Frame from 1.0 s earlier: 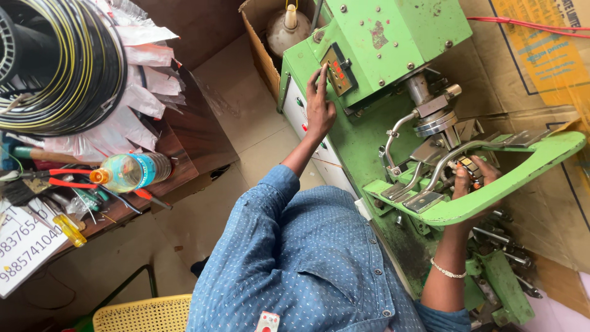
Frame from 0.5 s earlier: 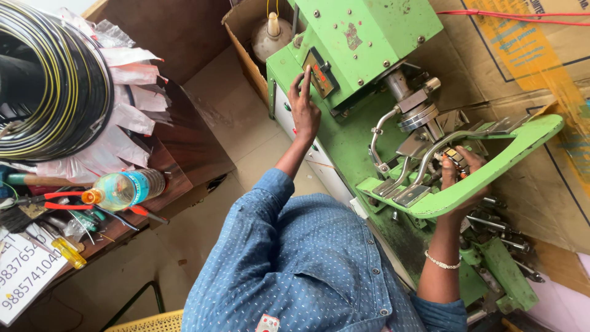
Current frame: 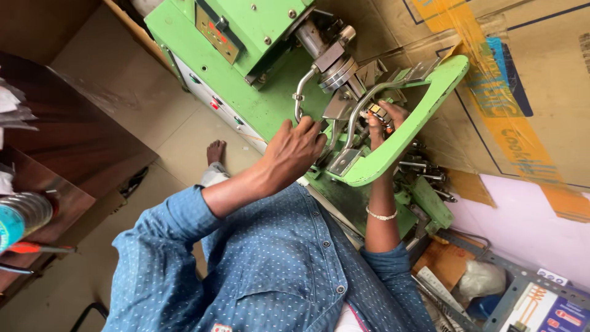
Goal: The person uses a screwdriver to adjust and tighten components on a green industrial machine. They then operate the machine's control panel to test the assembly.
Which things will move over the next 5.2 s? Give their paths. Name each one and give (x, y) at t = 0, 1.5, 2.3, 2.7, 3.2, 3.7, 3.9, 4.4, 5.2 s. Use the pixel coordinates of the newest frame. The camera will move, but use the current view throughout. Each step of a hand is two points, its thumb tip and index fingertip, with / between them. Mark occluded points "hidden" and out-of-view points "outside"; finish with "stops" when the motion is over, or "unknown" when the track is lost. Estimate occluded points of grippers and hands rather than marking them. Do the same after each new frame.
small orange and metal motor core with copper windings: (379, 116) (374, 108) (371, 106) (365, 113) (372, 113) (369, 105) (370, 109) (374, 98) (372, 99)
left hand: (312, 150)/(312, 146) (188, 80)/(158, 74) (198, 150)/(191, 144) (209, 157)/(216, 157) (264, 175)/(263, 170) (251, 200)/(248, 196) (248, 207)/(246, 203) (247, 218)/(244, 212) (213, 217)/(215, 218)
right hand: (372, 116)/(383, 106) (364, 111)/(375, 94) (359, 119)/(372, 96) (371, 128)/(382, 103) (381, 132)/(397, 109) (381, 127)/(395, 105) (378, 127)/(391, 105) (381, 120)/(396, 95) (385, 123)/(387, 95)

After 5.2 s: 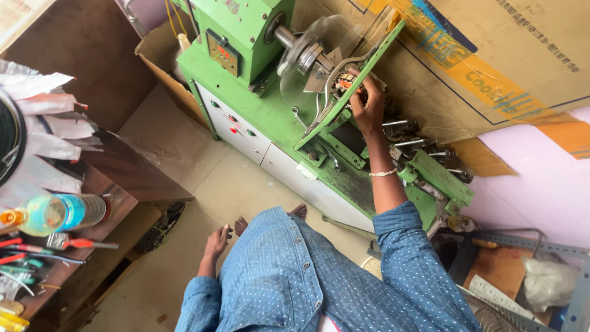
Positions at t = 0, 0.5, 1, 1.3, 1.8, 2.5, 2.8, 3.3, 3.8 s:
small orange and metal motor core with copper windings: (348, 84) (336, 87) (344, 82) (344, 82) (356, 83) (358, 79) (359, 77) (357, 82) (357, 75)
left hand: (232, 219)/(234, 224) (232, 231)/(231, 229) (232, 230)/(231, 229) (240, 220)/(239, 217) (255, 220)/(256, 228) (267, 210)/(264, 210) (258, 214)/(259, 219) (264, 211)/(260, 210) (256, 166)/(257, 172)
right hand: (355, 91)/(352, 69) (340, 107)/(347, 69) (347, 118)/(362, 87) (350, 118)/(361, 93) (364, 108)/(368, 90) (373, 85)/(371, 75) (351, 81)/(361, 67) (347, 84)/(358, 73) (350, 82)/(355, 69)

